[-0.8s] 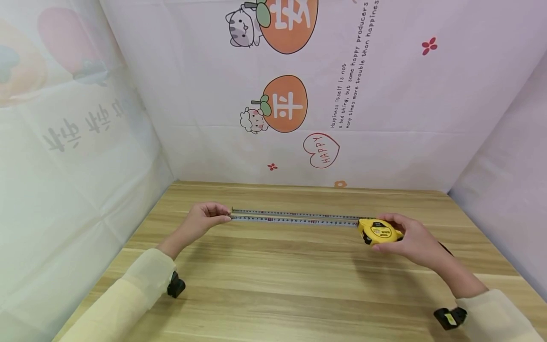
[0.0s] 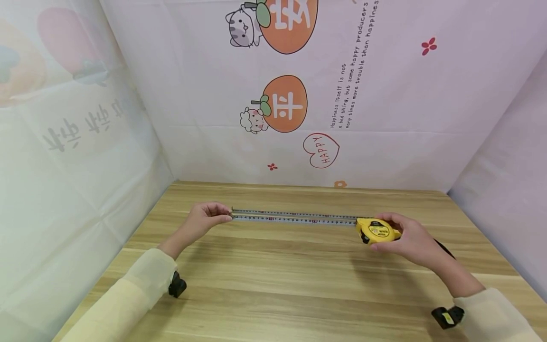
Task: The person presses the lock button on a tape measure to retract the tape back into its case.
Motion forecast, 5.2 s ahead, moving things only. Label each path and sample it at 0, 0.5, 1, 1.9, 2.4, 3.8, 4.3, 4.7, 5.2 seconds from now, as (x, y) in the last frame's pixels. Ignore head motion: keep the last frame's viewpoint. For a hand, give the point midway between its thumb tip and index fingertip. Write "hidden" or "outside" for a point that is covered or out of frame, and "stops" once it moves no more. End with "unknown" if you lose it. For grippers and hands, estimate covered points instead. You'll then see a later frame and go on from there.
yellow tape measure: (376, 231) (374, 230) (372, 230) (369, 230) (366, 229) (360, 229) stops
left hand: (237, 217) (239, 216) (241, 217) (245, 216) (247, 216) (253, 218) stops
right hand: (379, 231) (376, 231) (374, 231) (371, 231) (368, 231) (361, 229) stops

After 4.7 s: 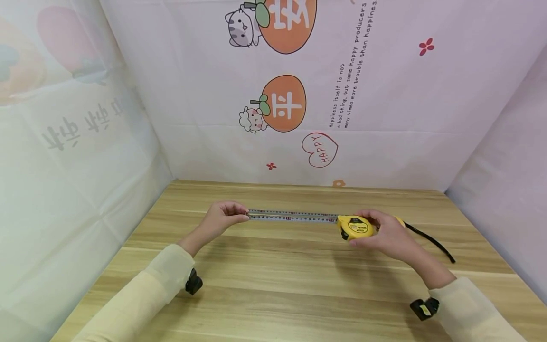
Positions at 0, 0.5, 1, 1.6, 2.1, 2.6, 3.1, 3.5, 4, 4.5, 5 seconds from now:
yellow tape measure: (356, 227) (355, 227) (353, 228) (350, 228) (348, 228) (346, 229) (345, 228) stops
left hand: (254, 216) (255, 217) (258, 217) (260, 218) (262, 218) (264, 218) (268, 219) stops
right hand: (357, 228) (356, 228) (355, 229) (352, 229) (351, 229) (349, 230) (346, 230) stops

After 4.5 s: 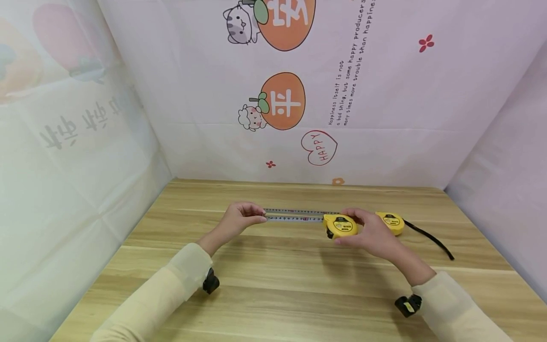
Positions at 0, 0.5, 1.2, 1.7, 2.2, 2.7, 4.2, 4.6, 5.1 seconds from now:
yellow tape measure: (341, 226) (340, 226) (337, 226) (335, 226) (333, 227) (331, 227) (323, 227) stops
left hand: (271, 217) (272, 217) (274, 218) (277, 218) (278, 218) (282, 218) (290, 220) (292, 220) (295, 221)

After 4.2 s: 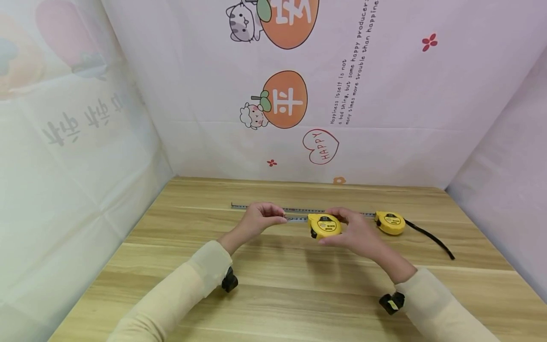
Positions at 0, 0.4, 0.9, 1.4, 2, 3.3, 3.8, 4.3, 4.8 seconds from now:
left hand: (291, 218) (293, 219) (296, 220) (298, 219) (301, 219) (303, 220) (303, 219) (303, 221) (307, 225)

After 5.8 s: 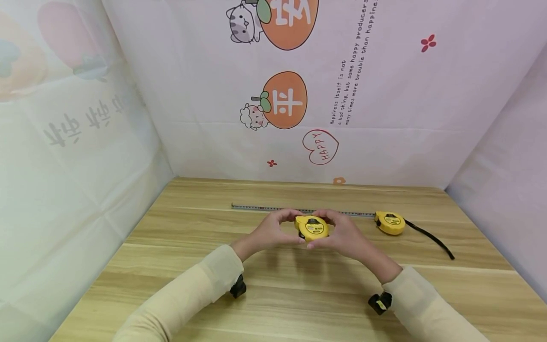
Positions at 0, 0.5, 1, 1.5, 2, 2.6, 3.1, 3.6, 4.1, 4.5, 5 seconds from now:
yellow tape measure: (312, 229) (311, 230) (310, 233) (307, 235) (305, 238) (303, 242) (302, 244) stops
left hand: (310, 229) (309, 230) (308, 233) (306, 234) (304, 237) (303, 242) stops
right hand: (315, 231) (314, 232) (314, 235) (310, 237) (308, 240) (306, 243) stops

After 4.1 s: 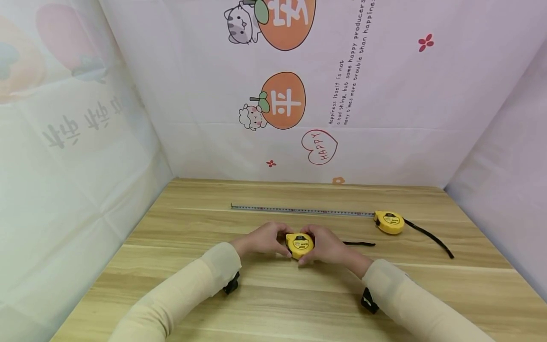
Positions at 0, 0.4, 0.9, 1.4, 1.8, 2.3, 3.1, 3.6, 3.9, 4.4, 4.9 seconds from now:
left hand: (300, 246) (299, 246) (300, 245) (299, 241) (288, 230) (270, 215) (245, 202) (242, 203) stops
right hand: (303, 248) (303, 247) (304, 246) (308, 240) (319, 230) (341, 218) (374, 208) (382, 209) (385, 212) (386, 216) (385, 219)

